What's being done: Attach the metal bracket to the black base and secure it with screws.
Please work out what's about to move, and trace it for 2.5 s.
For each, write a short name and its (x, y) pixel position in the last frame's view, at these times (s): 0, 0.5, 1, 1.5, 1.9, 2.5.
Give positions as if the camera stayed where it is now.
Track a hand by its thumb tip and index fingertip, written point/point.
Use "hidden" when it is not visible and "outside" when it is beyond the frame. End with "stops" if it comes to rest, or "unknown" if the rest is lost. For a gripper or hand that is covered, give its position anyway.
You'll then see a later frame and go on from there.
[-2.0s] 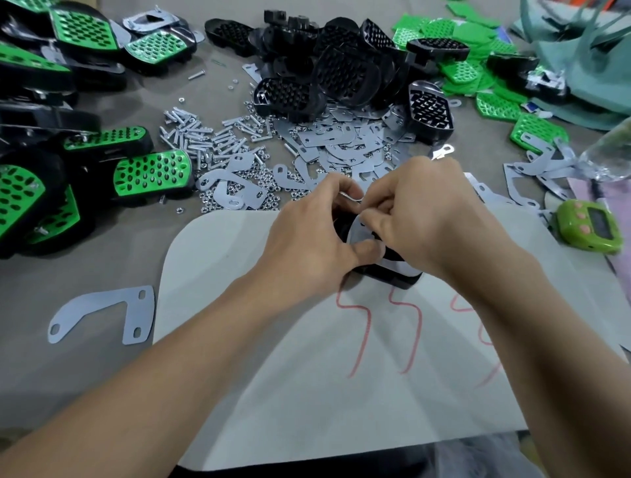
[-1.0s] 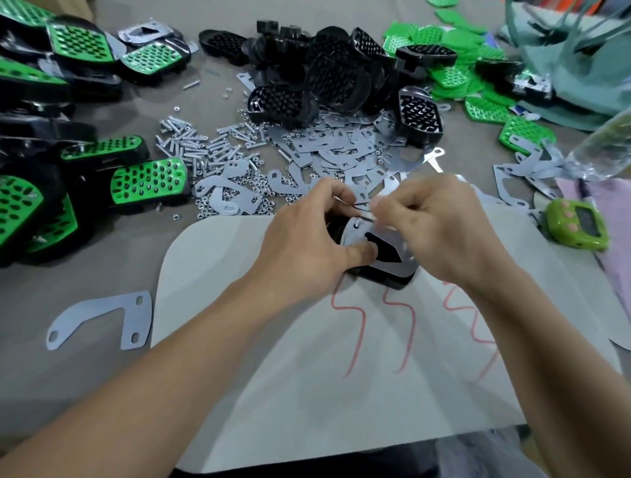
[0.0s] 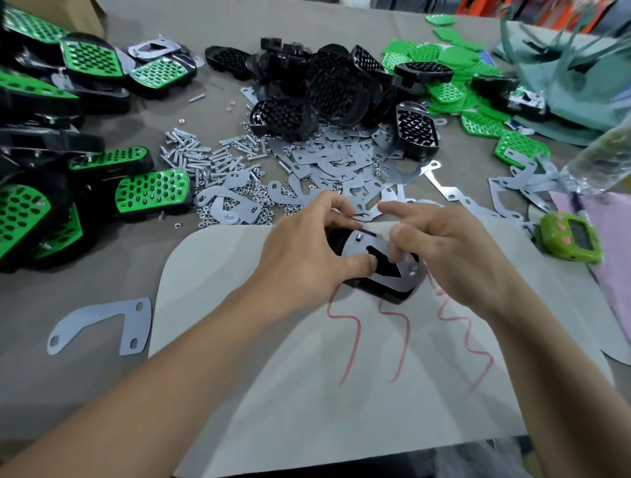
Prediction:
black pedal base with metal bracket: (380, 263) (375, 265) (374, 267) (362, 263) stops
right hand: (392, 236)/(384, 262) (382, 236)/(354, 235) (370, 235)/(356, 235) (360, 240)/(361, 239) (362, 242)/(349, 228) (372, 238)/(372, 240)

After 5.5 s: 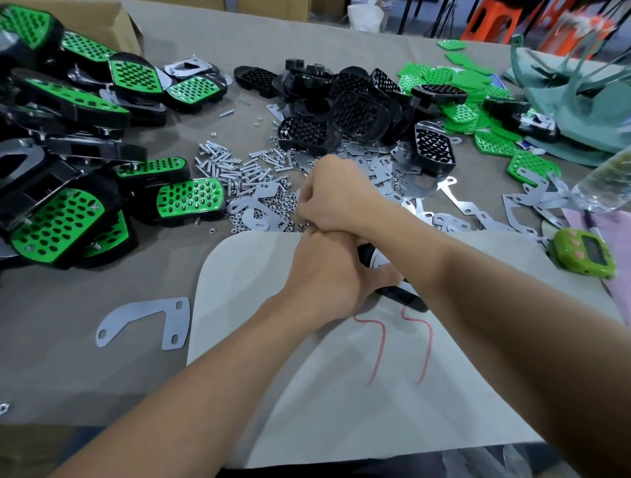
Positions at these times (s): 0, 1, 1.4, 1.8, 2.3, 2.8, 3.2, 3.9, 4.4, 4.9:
black pedal base with metal bracket: (386, 274) (404, 272) stops
left hand: (384, 265)/(361, 269) (410, 268)/(404, 225) (407, 268)/(399, 230) stops
right hand: (302, 205)/(304, 206) (440, 276)/(443, 282) (443, 274)/(438, 275) (438, 277)/(444, 287) (455, 284)/(436, 280) (471, 295)/(461, 291) (466, 298)/(448, 283) (459, 285)/(462, 293) (459, 275)/(468, 290) (444, 273)/(460, 289)

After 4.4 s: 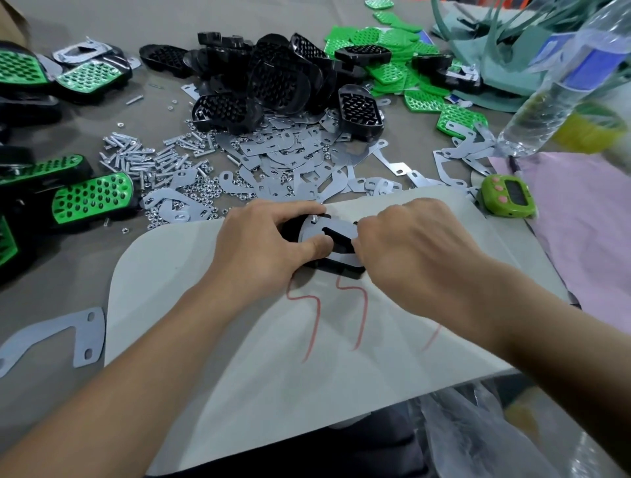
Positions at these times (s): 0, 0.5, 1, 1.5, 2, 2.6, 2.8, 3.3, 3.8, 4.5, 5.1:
right hand: (383, 236)/(387, 249) (370, 236)/(382, 249) (379, 241)/(380, 248) (379, 252)/(369, 261) (373, 242)/(380, 253) (385, 249)/(375, 257) (395, 249)/(385, 257) (387, 245)/(386, 252) (380, 244)/(381, 249) (397, 262)/(384, 262) (317, 268)/(328, 210)

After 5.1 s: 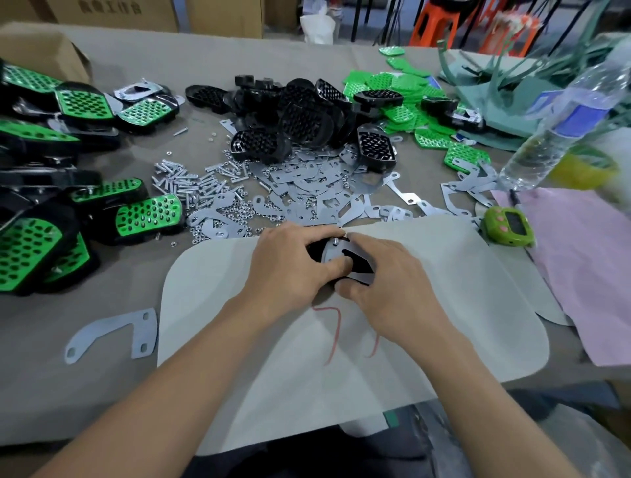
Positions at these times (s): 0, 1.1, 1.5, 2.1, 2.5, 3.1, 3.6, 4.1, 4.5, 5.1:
black pedal base with metal bracket: (343, 262) (267, 253) (269, 255) (270, 259) (271, 259) (265, 258) (265, 257) (267, 259) (264, 261) (259, 263)
left hand: (354, 259)/(347, 226) (261, 249)/(271, 218) (261, 254)/(274, 220) (265, 252)/(277, 220) (269, 250)/(277, 220) (267, 247)/(277, 217) (272, 242)/(275, 213) (272, 244)/(277, 214) (273, 249)/(278, 215) (273, 253)/(279, 219)
right hand: (337, 284)/(348, 233) (306, 221)/(294, 207) (327, 210)/(313, 204) (300, 211)/(289, 213) (296, 198)/(289, 207) (262, 234)/(258, 237) (259, 235)/(260, 241) (263, 233)/(258, 238) (253, 229)/(261, 244) (250, 230)/(257, 243)

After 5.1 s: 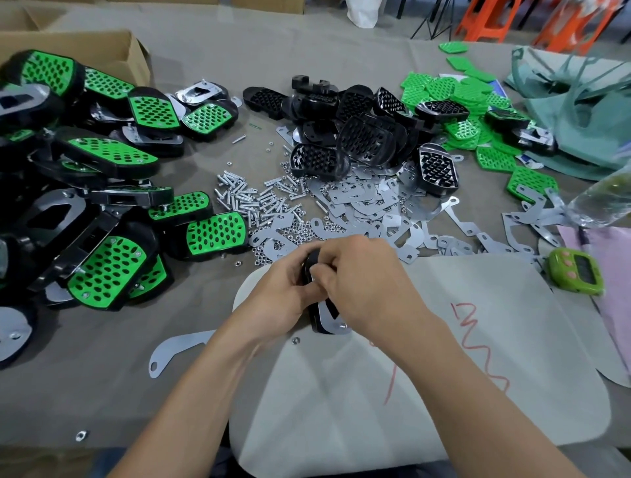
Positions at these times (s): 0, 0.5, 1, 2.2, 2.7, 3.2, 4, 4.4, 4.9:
black pedal base with metal bracket: (321, 295) (312, 290) (312, 290) (327, 291) (322, 292) (328, 290) (333, 287) (334, 286) (324, 298)
left hand: (336, 287)/(342, 251) (330, 292)/(344, 253) (336, 310)/(347, 255) (330, 303)/(346, 256) (337, 302)/(348, 256) (333, 302)/(348, 258) (343, 302)/(349, 258) (341, 301)/(349, 259) (331, 311)/(343, 279)
right hand: (317, 265)/(323, 277) (316, 264)/(316, 265) (321, 274)/(318, 263) (326, 273)/(330, 282) (320, 286)/(341, 289) (337, 282)/(314, 276) (330, 286)/(325, 280) (335, 283)/(341, 305) (324, 269)/(320, 264)

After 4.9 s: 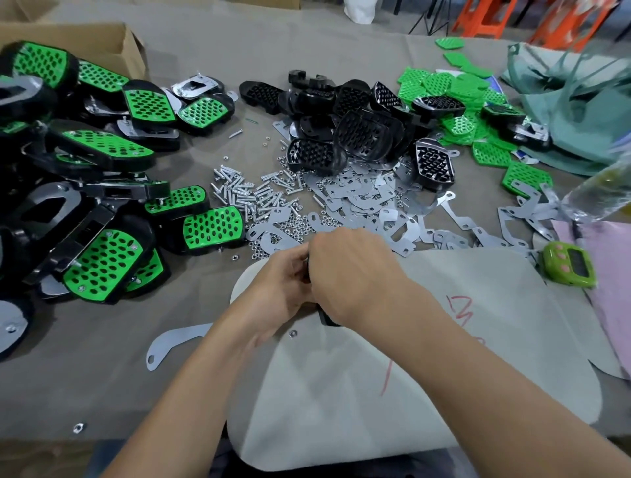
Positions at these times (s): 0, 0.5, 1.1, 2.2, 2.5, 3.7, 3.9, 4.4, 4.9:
black pedal base with metal bracket: (320, 291) (319, 284) (322, 293) (314, 290) (317, 281) (326, 246) (335, 253) (331, 249) (331, 247)
left hand: (327, 304)/(339, 272) (328, 306)/(342, 267) (322, 303)/(344, 272) (317, 306)/(341, 279) (311, 298)/(330, 287) (335, 272)/(327, 252) (343, 278)/(336, 252) (346, 267)/(344, 239) (343, 267)/(341, 236)
right hand: (321, 262)/(317, 257) (320, 266)/(324, 253) (317, 268)/(310, 269) (318, 270)/(308, 257) (320, 272)/(307, 270) (329, 256)/(334, 280) (340, 269)/(339, 274) stops

